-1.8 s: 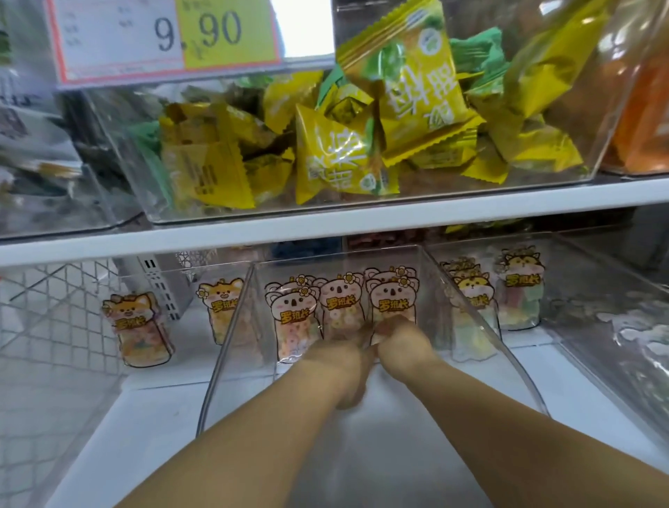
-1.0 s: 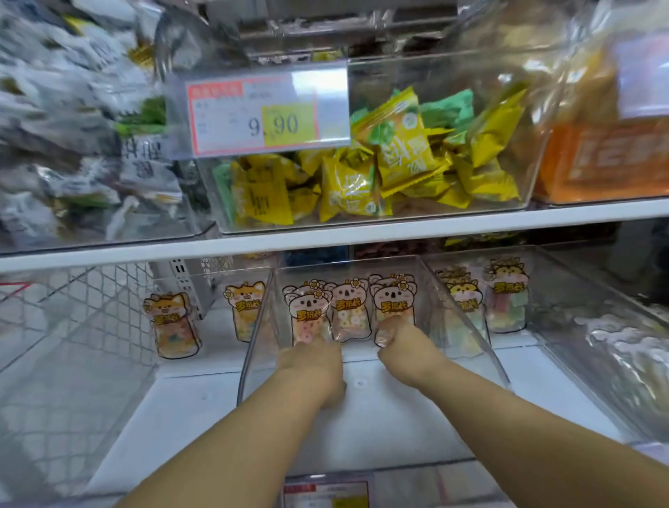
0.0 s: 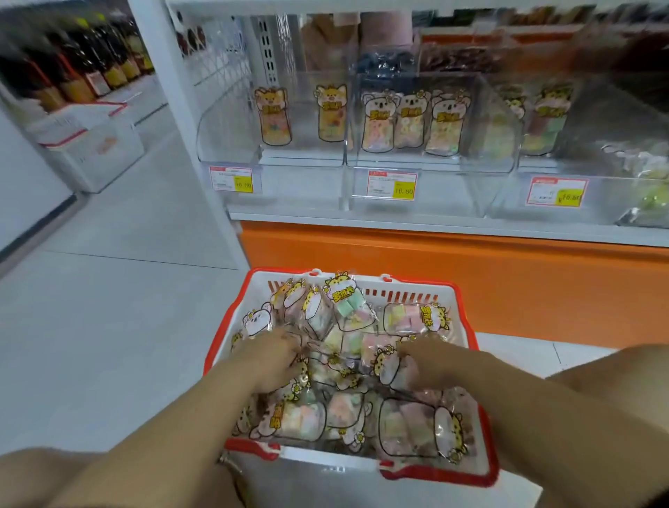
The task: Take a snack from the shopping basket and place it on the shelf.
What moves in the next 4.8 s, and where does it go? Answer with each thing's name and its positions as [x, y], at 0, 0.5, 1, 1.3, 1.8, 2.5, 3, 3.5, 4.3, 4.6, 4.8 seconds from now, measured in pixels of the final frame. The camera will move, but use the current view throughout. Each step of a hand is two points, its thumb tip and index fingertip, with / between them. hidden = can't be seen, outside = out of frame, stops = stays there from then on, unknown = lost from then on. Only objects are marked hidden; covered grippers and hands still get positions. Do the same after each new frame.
pink marshmallow pouch with yellow animal top: [385, 358] [385, 318] [332, 331] [327, 324] [353, 295] hidden hidden hidden hidden hidden hidden
pastel marshmallow pouch with yellow animal top: [420, 429] [420, 429] [415, 429] [399, 339] [377, 301] [410, 270] [529, 165] [644, 99] [560, 118] [564, 122] [558, 129]
left hand: [297, 372]/[298, 353] [336, 352]/[326, 336] [328, 316]/[322, 312] [325, 315]/[322, 308] [372, 281]/[378, 273] [414, 301]/[398, 266] [525, 218]/[483, 178] [637, 118]/[589, 84] [567, 130]/[530, 126] [559, 135]/[523, 91] [547, 139]/[525, 85]
right hand: [413, 385]/[400, 356] [386, 336]/[397, 326] [423, 430]/[415, 397] [428, 322]/[422, 328] [391, 296]/[374, 288] [422, 231]/[425, 225] [514, 189]/[519, 167] [612, 123]/[657, 116] [608, 152]/[612, 126] [587, 180]/[598, 149] [582, 184]/[594, 153]

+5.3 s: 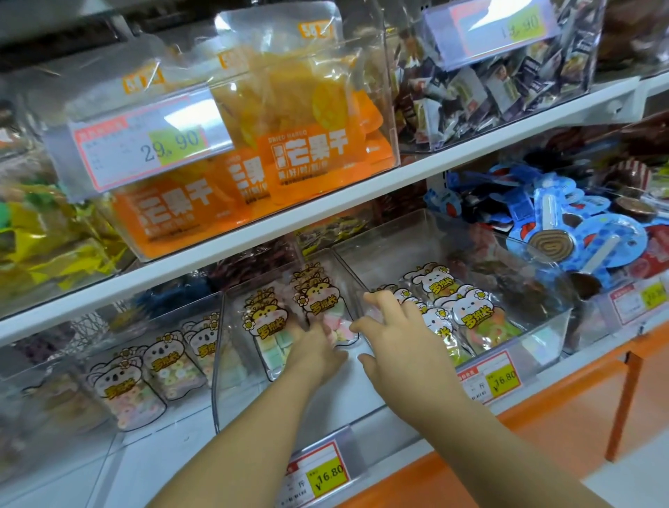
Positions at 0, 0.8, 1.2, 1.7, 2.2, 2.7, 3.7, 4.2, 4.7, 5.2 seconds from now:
left hand: [343, 353]/[332, 326] [333, 380]/[337, 337] [309, 371]/[305, 349] [329, 373]/[313, 345] outside outside outside outside outside outside
right hand: [369, 383]/[359, 347] [369, 380]/[359, 344] [364, 377]/[358, 341] [363, 361]/[356, 331] outside outside outside outside outside unknown

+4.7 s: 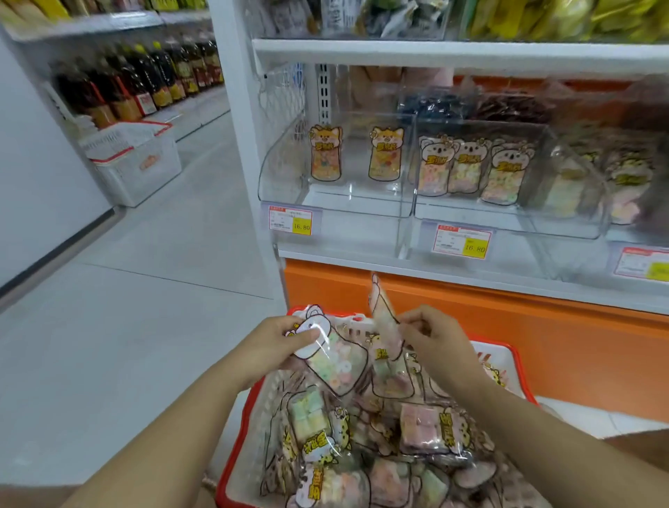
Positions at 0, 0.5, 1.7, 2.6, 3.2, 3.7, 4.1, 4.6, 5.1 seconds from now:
koala pouch of candy rings: [329, 354] [371, 306] [458, 143] [445, 173] [437, 166] stops
koala pouch of candy rings: [385, 316] [402, 315] [514, 155] [506, 165] [506, 172] stops
left hand: [321, 333]/[320, 332] [345, 269]/[391, 292] [449, 150]/[443, 127] [437, 193]/[413, 146] [426, 194]/[437, 175] [423, 217]/[441, 188] [423, 224]/[437, 195] [472, 206]/[476, 189] [339, 381]/[348, 371]
right hand: [402, 326]/[395, 325] [397, 353]/[394, 357] [508, 177]/[517, 164] [480, 187]/[484, 176] [474, 207]/[471, 199] [473, 212]/[457, 192] [475, 214]/[459, 187] [490, 191]/[473, 182] [406, 418]/[400, 409]

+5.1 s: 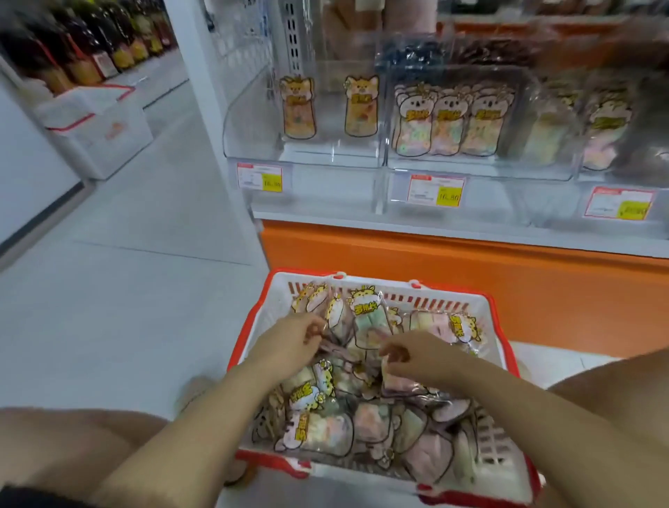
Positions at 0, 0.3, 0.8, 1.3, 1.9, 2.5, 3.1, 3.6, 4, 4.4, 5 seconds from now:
koala pouch of candy rings: [318, 432] [317, 434] [309, 429] [328, 349] [377, 310] [366, 273] [430, 189] [471, 131] [437, 135] [447, 138] [453, 135]
koala pouch of candy rings: [371, 422] [370, 423] [372, 390] [411, 287] [401, 273] [402, 278] [482, 205] [513, 146] [498, 120] [487, 131] [480, 137]
left hand: [318, 338]/[327, 329] [302, 433]/[302, 412] [307, 462]/[305, 430] [314, 341]/[322, 335] [332, 295]/[344, 296] [386, 278]/[338, 204] [421, 151]/[441, 157] [475, 112]/[473, 100] [430, 123]/[434, 117] [433, 115]/[441, 111] [430, 157]/[442, 118]
right hand: [383, 367]/[378, 360] [385, 450]/[372, 409] [383, 372]/[384, 387] [438, 303]/[433, 309] [419, 297]/[415, 287] [408, 272]/[415, 246] [460, 165]/[470, 141] [502, 99]/[512, 114] [509, 90]/[508, 94] [502, 83]/[496, 89] [491, 97]/[487, 98]

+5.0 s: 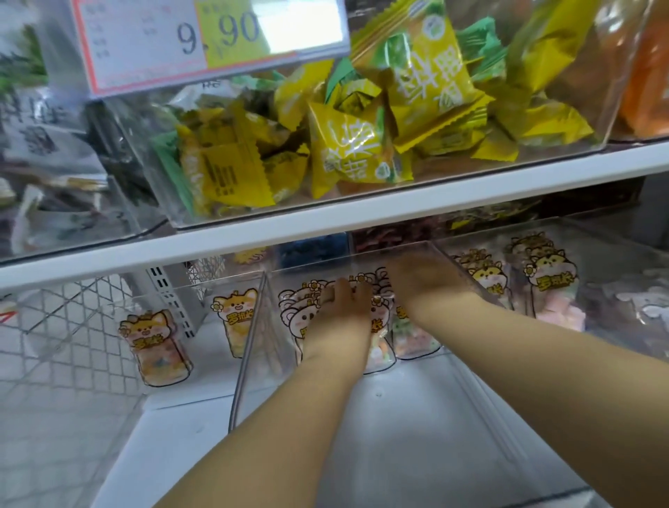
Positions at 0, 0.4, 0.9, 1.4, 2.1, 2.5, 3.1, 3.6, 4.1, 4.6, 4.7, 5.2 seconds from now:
koala pouch of candy rings: [376, 335] [365, 325] stops
koala pouch of candy rings: [412, 327] [413, 307] [413, 319] stops
left hand: [357, 371]/[354, 313] [357, 380]/[364, 336] [380, 399]/[378, 350] outside outside outside outside outside outside outside outside outside
right hand: [404, 282]/[400, 279] [421, 361]/[399, 337] [432, 373]/[396, 344] outside outside outside outside outside outside outside outside outside

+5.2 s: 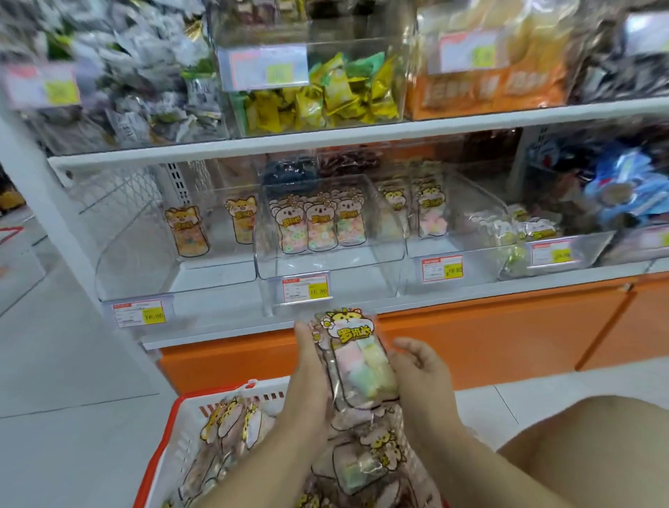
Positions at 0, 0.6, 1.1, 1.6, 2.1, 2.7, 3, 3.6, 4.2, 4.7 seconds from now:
yellow-green marshmallow pouch: [359, 358] [456, 216] [419, 218] [403, 244] [401, 241] [403, 233] [410, 225] stops
pink and yellow marshmallow pouch: [360, 404] [360, 404] [360, 404] [360, 404] [360, 404] [360, 404] [360, 404] [360, 404] [351, 399] [339, 383]
left hand: [311, 321]/[361, 339] [480, 211]/[431, 203] [411, 204]/[397, 200] [392, 204]/[389, 191] [389, 204]/[399, 199] [395, 202]/[404, 194] [370, 267]/[386, 259] [273, 505]/[286, 469] [275, 483]/[276, 469] [246, 418]/[253, 408]
right hand: [388, 359]/[386, 349] [461, 251]/[462, 220] [421, 229]/[424, 212] [402, 250]/[415, 228] [403, 243]/[417, 235] [413, 227]/[419, 211] [383, 275]/[380, 267] [352, 425]/[363, 413] [362, 394]/[360, 400] [343, 380]/[363, 376]

